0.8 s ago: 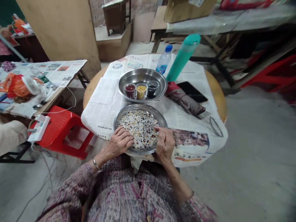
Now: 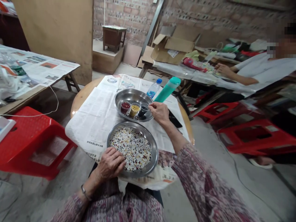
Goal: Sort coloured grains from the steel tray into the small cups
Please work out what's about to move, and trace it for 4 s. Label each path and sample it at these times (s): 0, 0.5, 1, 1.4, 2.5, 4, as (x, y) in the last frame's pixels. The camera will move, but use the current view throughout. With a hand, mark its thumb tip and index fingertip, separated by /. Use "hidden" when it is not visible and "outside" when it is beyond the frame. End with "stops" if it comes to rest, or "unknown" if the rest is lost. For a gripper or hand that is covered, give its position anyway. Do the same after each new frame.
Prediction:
left hand: (125, 162)/(124, 163) (126, 163)/(124, 162) (126, 164)/(123, 163) (126, 162)/(123, 163) (124, 161)/(123, 156) (125, 161)/(123, 156)
right hand: (149, 107)/(148, 107) (145, 109)/(144, 109) (142, 112)/(142, 113) (129, 156)/(129, 159) (130, 167)/(124, 168) (114, 142)/(114, 137)

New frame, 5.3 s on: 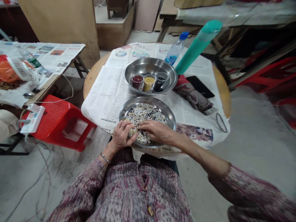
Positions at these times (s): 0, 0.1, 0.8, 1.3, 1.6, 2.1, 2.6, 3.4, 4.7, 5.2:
left hand: (137, 133)/(135, 129) (137, 133)/(135, 129) (137, 135)/(133, 126) (135, 130)/(134, 125) (134, 135)/(136, 121) (137, 109)/(140, 106) (141, 118)/(142, 114) (147, 128)/(148, 111) (145, 135)/(150, 132) (150, 140)/(157, 132)
right hand: (147, 131)/(136, 132) (146, 122)/(136, 121) (130, 124)/(127, 125) (154, 124)/(149, 120) (145, 127)/(145, 121) (147, 108)/(141, 106) (158, 123)/(151, 120) (165, 124)/(159, 120) (166, 126)/(161, 125) (168, 127)/(163, 124)

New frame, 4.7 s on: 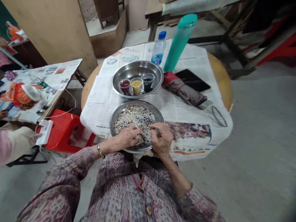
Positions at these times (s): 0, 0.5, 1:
left hand: (137, 139)/(141, 135) (142, 143)/(148, 134) (143, 122)/(142, 122)

